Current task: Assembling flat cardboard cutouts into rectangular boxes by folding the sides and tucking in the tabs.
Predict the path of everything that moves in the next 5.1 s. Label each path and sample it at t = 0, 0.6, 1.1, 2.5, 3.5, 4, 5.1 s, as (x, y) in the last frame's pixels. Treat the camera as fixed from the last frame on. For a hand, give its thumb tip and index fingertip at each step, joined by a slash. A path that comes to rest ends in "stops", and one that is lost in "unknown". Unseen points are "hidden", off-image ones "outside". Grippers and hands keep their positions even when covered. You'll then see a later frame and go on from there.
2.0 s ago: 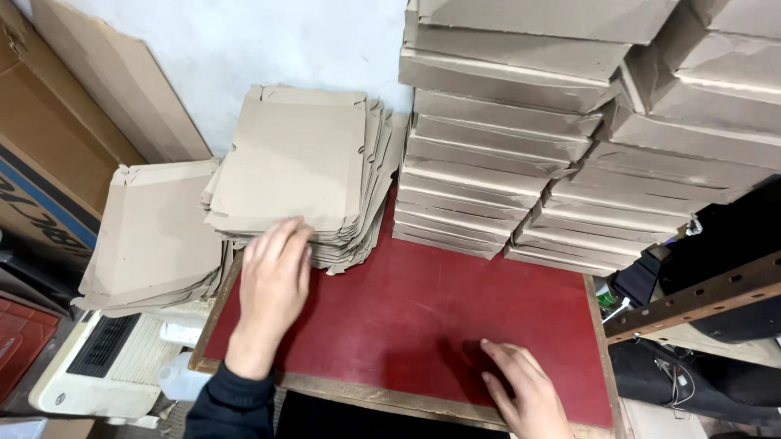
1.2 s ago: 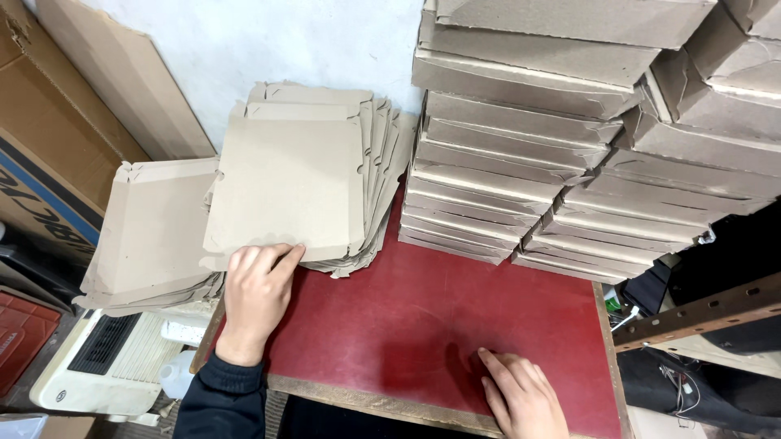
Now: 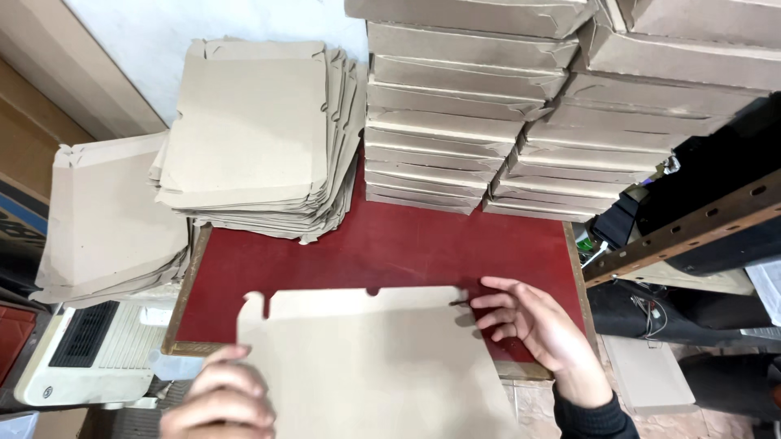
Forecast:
beige cardboard box cutout: (372, 384) (435, 319) (424, 312) (417, 315) (424, 314) (424, 314) (445, 341)
left hand: (268, 437)/outside (310, 325)/(348, 317) (341, 264)/(334, 250) (345, 259)/(360, 258) (345, 260)/(356, 259) (345, 261)/(354, 260) (343, 280)/(347, 273)
right hand: (515, 287)/(484, 281) (519, 262)/(526, 252) (424, 256)/(420, 230) (393, 257)/(390, 259) (391, 261)/(393, 265) (393, 264)/(393, 268) (509, 296)/(520, 294)

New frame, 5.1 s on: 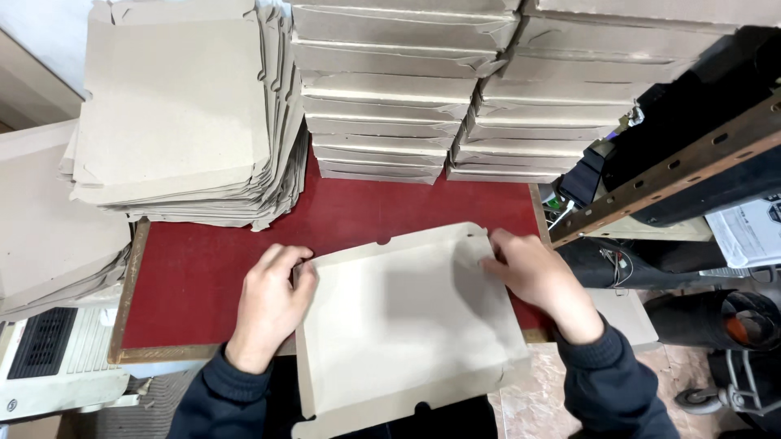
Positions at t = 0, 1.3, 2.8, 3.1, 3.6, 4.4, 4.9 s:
beige cardboard box cutout: (406, 327) (427, 323) (433, 324) (433, 325) (433, 327) (384, 306) (408, 266)
left hand: (308, 265)/(312, 257) (347, 216)/(349, 225) (370, 223)/(371, 224) (371, 225)/(368, 223) (365, 227)/(369, 222) (267, 272)/(270, 271) (325, 272)/(298, 293)
right hand: (481, 265)/(493, 261) (387, 223)/(388, 229) (399, 219)/(406, 225) (397, 222)/(405, 227) (396, 222)/(404, 228) (441, 237)/(438, 223) (380, 229)/(372, 194)

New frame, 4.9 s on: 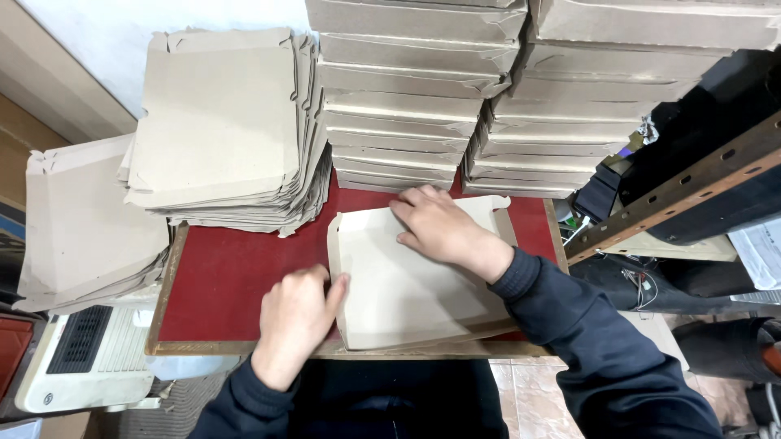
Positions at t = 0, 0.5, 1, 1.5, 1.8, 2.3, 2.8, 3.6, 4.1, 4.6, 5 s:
beige cardboard box cutout: (425, 276) (432, 271) (431, 273) (432, 273) (432, 275) (430, 278) (430, 279) (431, 278) (430, 279) (434, 294) (425, 317)
left hand: (345, 278)/(319, 297) (342, 220)/(348, 210) (336, 218)/(339, 212) (340, 224)/(347, 220) (345, 219)/(345, 219) (336, 217)/(339, 216) (333, 220)/(336, 218) (344, 223)/(352, 219) (355, 219)/(363, 214) (360, 241)/(357, 241) (331, 321)/(330, 316)
right hand: (399, 239)/(392, 205) (405, 232)/(397, 213) (411, 240)/(395, 211) (412, 242)/(399, 203) (410, 245)/(398, 207) (414, 242)/(399, 213) (420, 241)/(398, 226) (418, 244)/(397, 210) (415, 246)/(396, 211) (421, 247)/(398, 216) (466, 245)/(473, 234)

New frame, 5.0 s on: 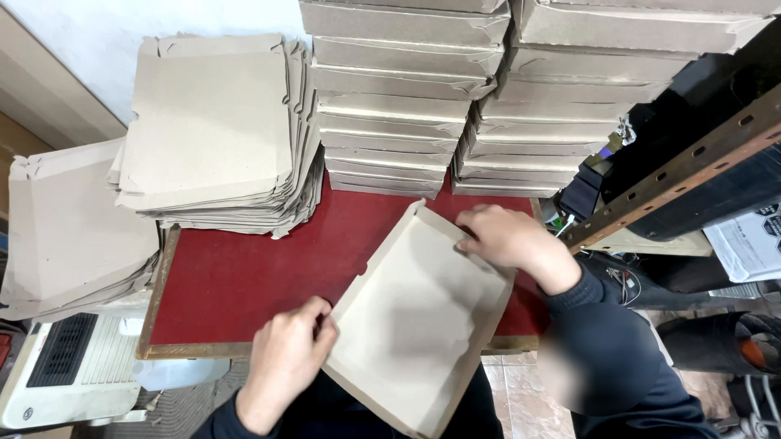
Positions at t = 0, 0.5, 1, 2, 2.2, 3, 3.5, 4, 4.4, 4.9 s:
left hand: (326, 323)/(324, 318) (362, 253)/(359, 238) (361, 214)/(372, 209) (364, 221)/(372, 219) (364, 219)/(373, 218) (361, 218)/(367, 223) (360, 230)/(366, 231) (369, 228)/(372, 230) (368, 233)/(381, 215) (362, 222)/(376, 218)
right hand: (457, 245)/(464, 235) (408, 219)/(400, 211) (403, 220)/(400, 223) (403, 220)/(397, 224) (402, 218)/(397, 225) (402, 223)/(397, 228) (408, 232)/(399, 235) (407, 232)/(399, 235) (404, 230)/(396, 232) (403, 217)/(394, 219)

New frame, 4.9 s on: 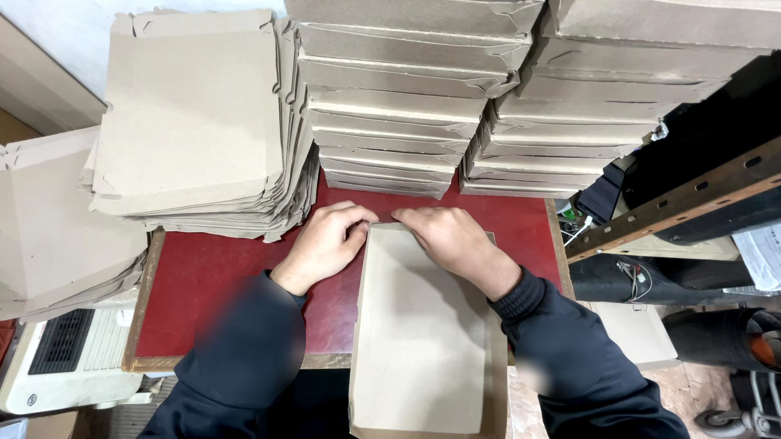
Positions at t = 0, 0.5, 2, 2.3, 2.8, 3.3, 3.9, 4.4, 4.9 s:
beige cardboard box cutout: (430, 332) (430, 332) (415, 281) stops
beige cardboard box cutout: (188, 112) (188, 112) (188, 112) (188, 112) (188, 112) (190, 128) (170, 148) (257, 250) (344, 354)
left hand: (364, 225)/(379, 221) (363, 230)/(383, 222) (310, 303)/(299, 319) (256, 239)/(249, 223) (194, 220)/(221, 204) (181, 236)/(216, 208) (143, 228)/(168, 228) unknown
right hand: (408, 222)/(398, 222) (406, 224)/(403, 232) (535, 322)/(521, 291) (498, 346)/(492, 322) (491, 339)/(487, 327) (490, 337)/(485, 329) (491, 338)/(486, 331) (495, 338)/(492, 331) (596, 290)/(530, 265)

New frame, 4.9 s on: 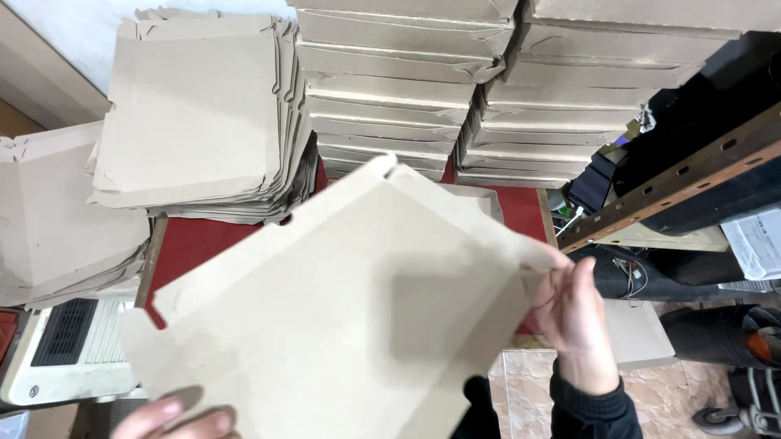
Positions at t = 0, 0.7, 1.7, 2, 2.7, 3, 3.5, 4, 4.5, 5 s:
beige cardboard box cutout: (342, 329) (427, 287) (393, 291) (390, 300) (387, 303) (381, 306) (379, 308) (382, 311) (385, 295) (393, 289)
right hand: (586, 262)/(523, 242) (520, 227)/(500, 193) (474, 218)/(464, 194) (457, 218)/(449, 198) (453, 221)/(458, 202) (450, 226)/(453, 206) (451, 227)/(453, 210) (448, 227)/(454, 213) (536, 178)/(478, 178) (510, 192)/(489, 171)

